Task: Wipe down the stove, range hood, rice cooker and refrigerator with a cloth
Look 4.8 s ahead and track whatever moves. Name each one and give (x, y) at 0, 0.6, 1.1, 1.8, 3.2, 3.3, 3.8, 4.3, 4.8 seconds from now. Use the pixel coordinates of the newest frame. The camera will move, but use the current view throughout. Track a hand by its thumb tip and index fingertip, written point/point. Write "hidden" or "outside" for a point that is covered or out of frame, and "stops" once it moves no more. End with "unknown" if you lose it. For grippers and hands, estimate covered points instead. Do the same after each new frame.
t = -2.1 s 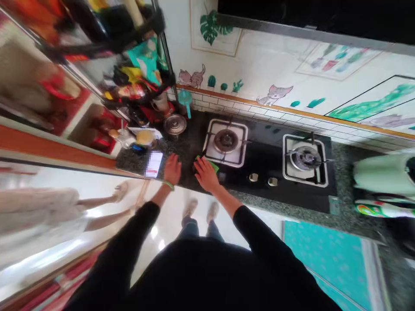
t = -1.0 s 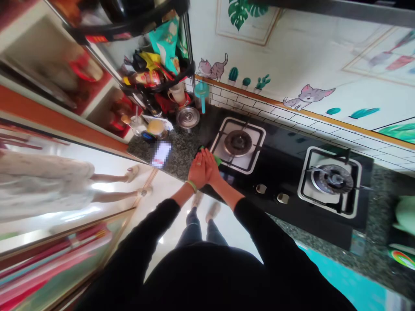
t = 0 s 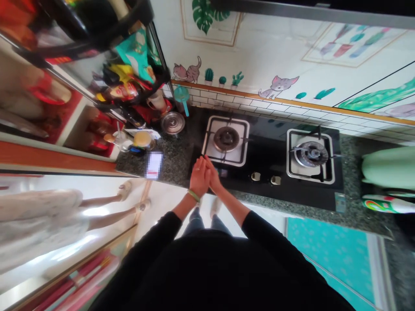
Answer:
green and dark grey cloth: (210, 156) (205, 147) (206, 129) (202, 137) (217, 171) (217, 169) (225, 168) (248, 159) (252, 157)
left hand: (209, 174)/(207, 162) (201, 150)/(203, 140) (202, 132)/(207, 123) (198, 137)/(204, 130) (202, 165)/(206, 159) (206, 163)/(210, 158) (212, 158)/(217, 154) (217, 161)/(222, 156) (224, 158)/(226, 155)
right hand: (208, 170)/(204, 162) (260, 198)/(256, 195) (253, 203)/(248, 201) (258, 202)/(251, 200) (205, 176)/(208, 165) (211, 179)/(212, 167) (216, 177)/(217, 166) (232, 163)/(245, 157) (240, 160)/(247, 153)

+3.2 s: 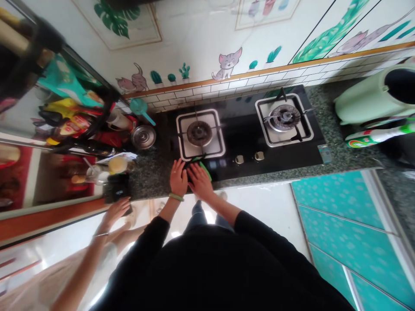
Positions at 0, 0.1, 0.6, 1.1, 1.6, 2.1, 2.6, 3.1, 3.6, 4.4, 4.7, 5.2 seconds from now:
green and dark grey cloth: (202, 170) (201, 168) (208, 164) (226, 148) (230, 144) (228, 119) (227, 123) (221, 118) (225, 128) (220, 132) (224, 125) (221, 149)
black square burner grate: (200, 135) (200, 135) (200, 135) (200, 135) (198, 135) (198, 135) (198, 136) (196, 136) (197, 133) (158, 172) stops
left hand: (185, 170)/(187, 163) (187, 167)/(190, 160) (191, 160)/(195, 155) (198, 161)/(200, 154) (204, 155)/(205, 151) (204, 157)/(205, 154) (203, 147)/(202, 155) (203, 147)/(201, 154) (202, 143)/(199, 152) (166, 184)/(167, 195) (163, 185)/(165, 194) (160, 180)/(162, 191)
right hand: (192, 180)/(191, 167) (199, 180)/(196, 168) (202, 176)/(200, 165) (213, 157)/(223, 146) (219, 151)/(225, 141) (223, 130)/(221, 121) (224, 135)/(219, 126) (221, 128)/(214, 121) (226, 144)/(219, 136) (220, 144)/(214, 136) (215, 137)/(212, 126) (221, 161)/(217, 150)

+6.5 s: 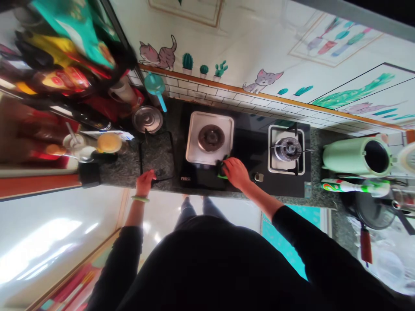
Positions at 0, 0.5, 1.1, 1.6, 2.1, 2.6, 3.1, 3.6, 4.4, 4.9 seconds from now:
green and dark grey cloth: (223, 169) (193, 160) (190, 136) (191, 130) (211, 156) (222, 125) (172, 170) (207, 146) (211, 161) (188, 191)
black square burner grate: (157, 156) (156, 157) (156, 157) (157, 158) (143, 166) (189, 164) (186, 164) (187, 169) (183, 168) (174, 154)
left hand: (152, 171)/(153, 179) (152, 172)/(154, 179) (152, 172)/(155, 180) (155, 173)/(156, 180) (143, 184)/(146, 197) (177, 181)/(169, 190) (181, 182)/(183, 178) (179, 179)/(173, 185) (175, 177)/(168, 184) (167, 173)/(162, 183)
right hand: (219, 168)/(217, 162) (189, 171)/(189, 158) (180, 146)/(190, 132) (186, 142)/(189, 130) (215, 149)/(213, 149) (227, 122)/(223, 116) (178, 180)/(161, 172) (206, 140)/(198, 137) (212, 159)/(208, 155) (187, 186)/(186, 184)

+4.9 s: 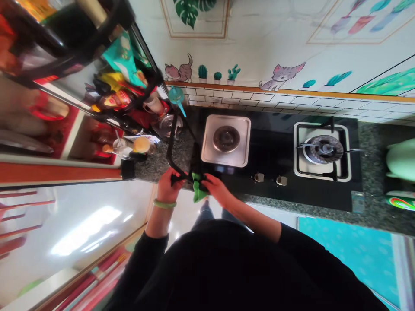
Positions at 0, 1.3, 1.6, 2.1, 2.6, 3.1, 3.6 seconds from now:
green and dark grey cloth: (199, 186) (206, 139) (210, 124) (211, 121) (206, 157) (243, 140) (230, 158)
black square burner grate: (188, 151) (177, 168) (178, 164) (177, 161) stops
left hand: (180, 167)/(176, 175) (170, 178)/(170, 187) (170, 174)/(172, 183) (172, 172)/(174, 180) (174, 170)/(174, 174) (165, 172)/(164, 174) (210, 173)/(206, 161)
right hand: (198, 181)/(198, 179) (195, 152)/(204, 138) (200, 139)/(206, 127) (200, 134)/(208, 121) (205, 171)/(205, 159) (240, 147)/(239, 140) (231, 166)/(229, 158)

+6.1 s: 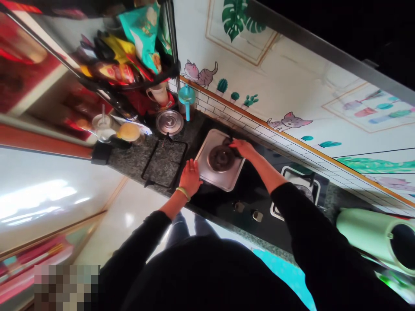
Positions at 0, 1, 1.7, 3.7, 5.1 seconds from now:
green and dark grey cloth: hidden (208, 141) (216, 135) (210, 128) (233, 137)

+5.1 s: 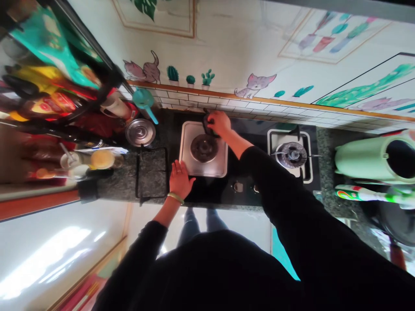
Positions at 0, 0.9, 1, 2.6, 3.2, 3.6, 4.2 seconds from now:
green and dark grey cloth: (209, 124) (222, 160) (222, 162) (213, 137) (219, 168) (225, 192) (214, 187)
left hand: (192, 177)/(180, 161) (193, 178)/(181, 161) (193, 178)/(181, 161) (225, 137)/(225, 134) (216, 178)/(222, 169) (220, 190)/(228, 184) (199, 181)/(203, 172)
right hand: (210, 124)/(209, 121) (224, 163)/(221, 159) (224, 162)/(220, 158) (267, 208)/(261, 205) (266, 197)/(262, 195) (273, 199)/(267, 197) (226, 188)/(224, 178)

